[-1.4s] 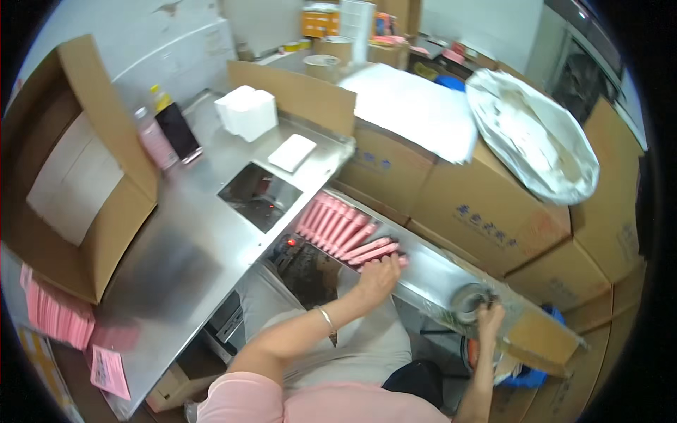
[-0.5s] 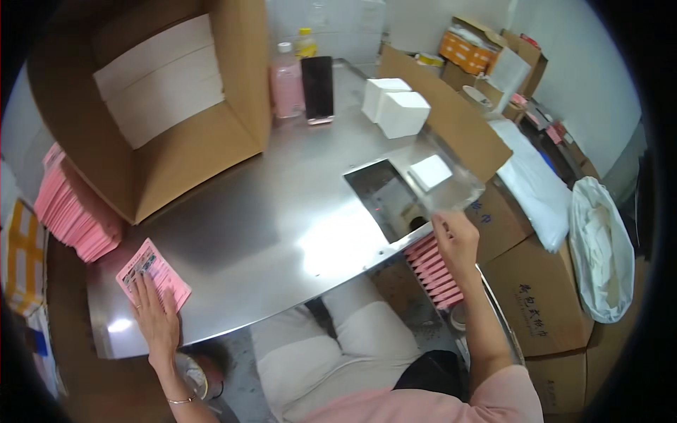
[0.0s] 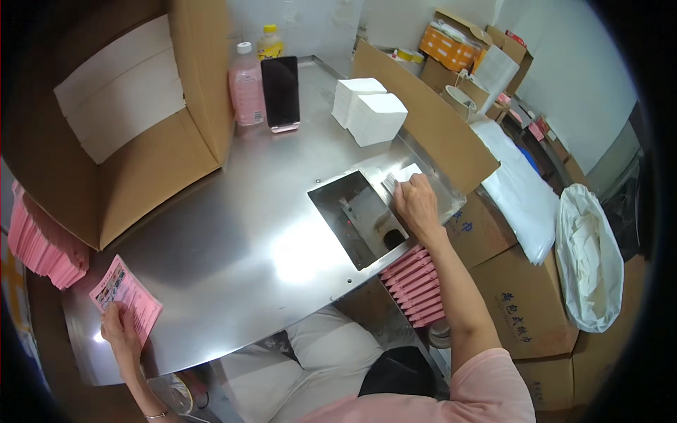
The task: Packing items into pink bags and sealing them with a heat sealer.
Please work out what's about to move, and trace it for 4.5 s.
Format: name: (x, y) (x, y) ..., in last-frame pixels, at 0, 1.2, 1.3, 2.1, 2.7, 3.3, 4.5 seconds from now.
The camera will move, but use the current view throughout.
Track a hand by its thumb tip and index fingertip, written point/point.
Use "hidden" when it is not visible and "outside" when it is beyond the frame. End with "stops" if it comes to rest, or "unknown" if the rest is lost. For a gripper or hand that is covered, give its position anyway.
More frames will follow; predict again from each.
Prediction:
pink printed bag: (126, 297) (259, 255) (260, 256) (282, 260) (286, 256) (290, 257) (335, 224)
stack of white tissues: (378, 118) (378, 118) (378, 118) (379, 127) (412, 160) stops
stack of white tissues: (354, 98) (354, 98) (354, 98) (355, 114) (387, 138) stops
thin pile of white tissues: (405, 177) (384, 193) (384, 189) hidden hidden hidden hidden
left hand: (125, 311)/(123, 310) (286, 280)/(264, 257) (285, 281)/(264, 257) (287, 280)/(270, 265) (283, 276)/(271, 264) (296, 275)/(279, 260) (233, 291)/(228, 266)
right hand: (396, 187)/(401, 190) (381, 207)/(388, 198) (380, 205)/(384, 199) (345, 88)/(359, 101) (398, 169)/(414, 146) (408, 167)/(411, 160) (338, 223)/(339, 219)

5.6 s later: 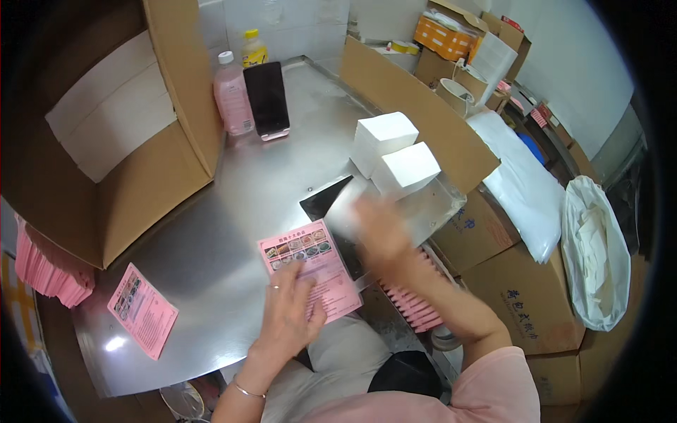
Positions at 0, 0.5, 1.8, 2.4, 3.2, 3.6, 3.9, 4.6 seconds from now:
pink printed bag: (309, 272) (287, 266) (306, 271) (303, 265) (377, 227) (377, 227) hidden hidden
pink printed bag: (143, 310) (143, 310) (143, 310) (143, 310) (147, 304) (311, 271) (314, 271) (293, 259)
left hand: (311, 303)/(305, 285) (303, 298)/(284, 270) (304, 304)/(293, 270) (300, 308)/(288, 264) (146, 322)/(141, 314) (311, 293)/(308, 285) (320, 294)/(317, 288) (318, 294)/(292, 255)
right hand: (361, 235)/(352, 211) (382, 203)/(387, 184) (404, 172)/(407, 171) (317, 307)/(299, 294) (403, 174)/(413, 172) (409, 175)/(412, 163) (405, 172)/(407, 163) (305, 295)/(295, 278)

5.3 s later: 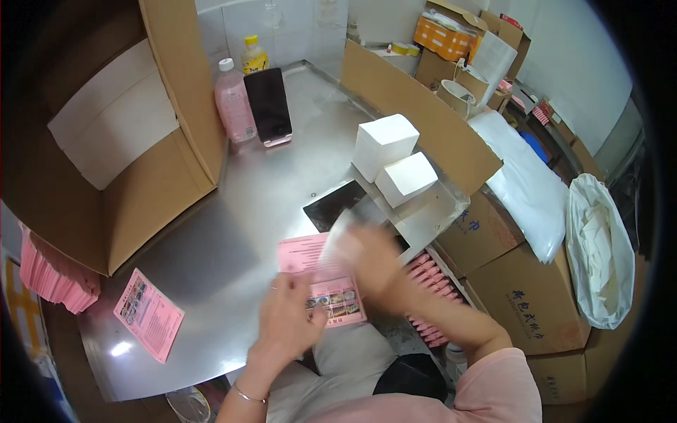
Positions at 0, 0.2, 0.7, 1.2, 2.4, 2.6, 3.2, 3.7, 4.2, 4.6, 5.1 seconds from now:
pink printed bag: (320, 280) (309, 258) (374, 228) (374, 228) hidden hidden hidden hidden hidden hidden hidden
pink printed bag: (149, 314) (149, 314) (148, 308) (324, 269) (323, 272) (299, 263) (295, 272) (307, 266) (309, 265) (324, 276) (349, 229)
left hand: (325, 307)/(311, 277) (326, 303)/(312, 261) (143, 324)/(135, 319) (328, 302)/(331, 282) (310, 309)/(302, 271) (310, 307)/(286, 264) (326, 297)/(291, 269) (328, 296)/(295, 268) (326, 293)/(299, 271) (321, 304)/(311, 275) (236, 302)/(233, 276)
right hand: (356, 266)/(343, 245) (316, 274)/(308, 262) (393, 185)/(397, 175) (389, 210)/(381, 187) (408, 191)/(402, 171) (320, 294)/(306, 280) (398, 188)/(410, 186) (403, 186)/(408, 181) (403, 187)/(406, 181) (392, 206)/(385, 187) (351, 232)/(351, 231)

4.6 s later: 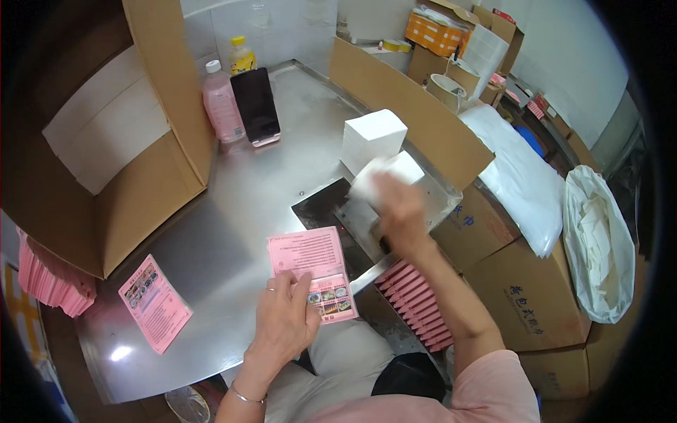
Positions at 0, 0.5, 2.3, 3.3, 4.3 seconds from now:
pink printed bag: (311, 275) (339, 227) hidden hidden hidden
pink printed bag: (156, 304) (156, 304) (302, 266) (345, 239) hidden
pink printed bag: hidden hidden (164, 301) (164, 301) (289, 277)
left hand: (312, 303)/(300, 275) (226, 303)/(221, 276) (312, 289)/(295, 270) (197, 314)/(192, 296) (302, 289)/(294, 291)
right hand: (382, 203)/(373, 183) (342, 230)/(341, 229) (395, 183)/(393, 177) (364, 232)/(361, 227) (393, 185)/(397, 183)

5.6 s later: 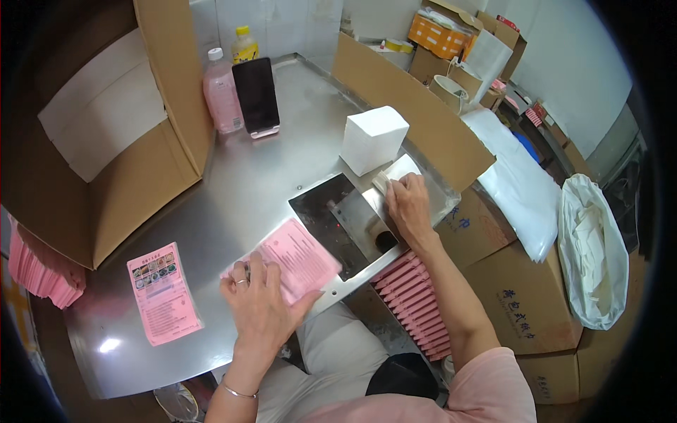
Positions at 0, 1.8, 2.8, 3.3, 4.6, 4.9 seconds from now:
pink printed bag: (284, 266) (378, 257) hidden hidden hidden hidden
pink printed bag: (164, 294) (161, 291) (263, 262) (277, 264) (362, 226) (362, 226)
stack of white tissues: (373, 139) (373, 139) (373, 139) (373, 139) (376, 169) (388, 172)
left hand: (301, 288)/(277, 265) (165, 306)/(162, 307) (289, 284)/(254, 244) (302, 290)/(264, 270) (144, 312)/(137, 302) (137, 313)/(132, 307)
right hand: (389, 190)/(391, 186) (368, 136)/(369, 131) (289, 269)/(278, 256) (374, 140)/(372, 133) (378, 185)/(385, 150) (384, 170)/(385, 162)

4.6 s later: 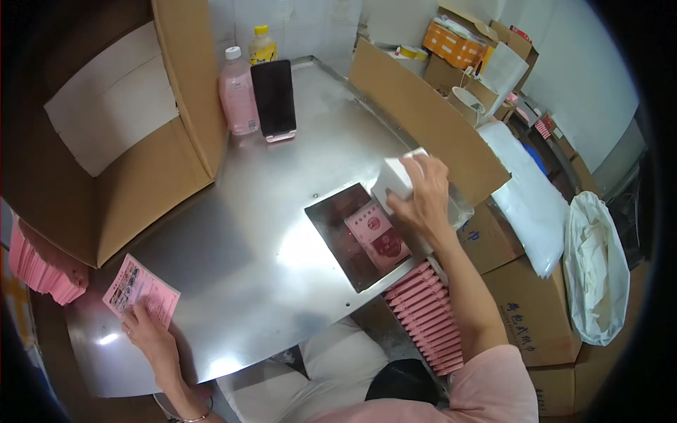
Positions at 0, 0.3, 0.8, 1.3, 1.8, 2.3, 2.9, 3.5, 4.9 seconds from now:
pink printed bag: (142, 295) (144, 293) (319, 286) (295, 282) (312, 281) (318, 248) (381, 234) hidden hidden
pink printed bag: hidden hidden (152, 298) (152, 298) (152, 298) (152, 298) (160, 300) (319, 286) (294, 283)
stack of white tissues: (400, 182) (418, 190) stops
left hand: (149, 312)/(143, 303) (142, 314)/(137, 308) (318, 311)/(311, 293) (311, 307)/(289, 270) (307, 305)/(296, 282) (301, 311)/(297, 276) (155, 318)/(151, 305) (310, 310)/(306, 297) (292, 320)/(279, 283)
right hand: (394, 194)/(404, 160) (403, 181)/(403, 173) (398, 205)/(392, 178) (332, 285)/(328, 270) (422, 187)/(419, 168) (316, 249)/(311, 235) (407, 181)/(411, 174) (408, 201)/(402, 177) (309, 346)/(290, 333)

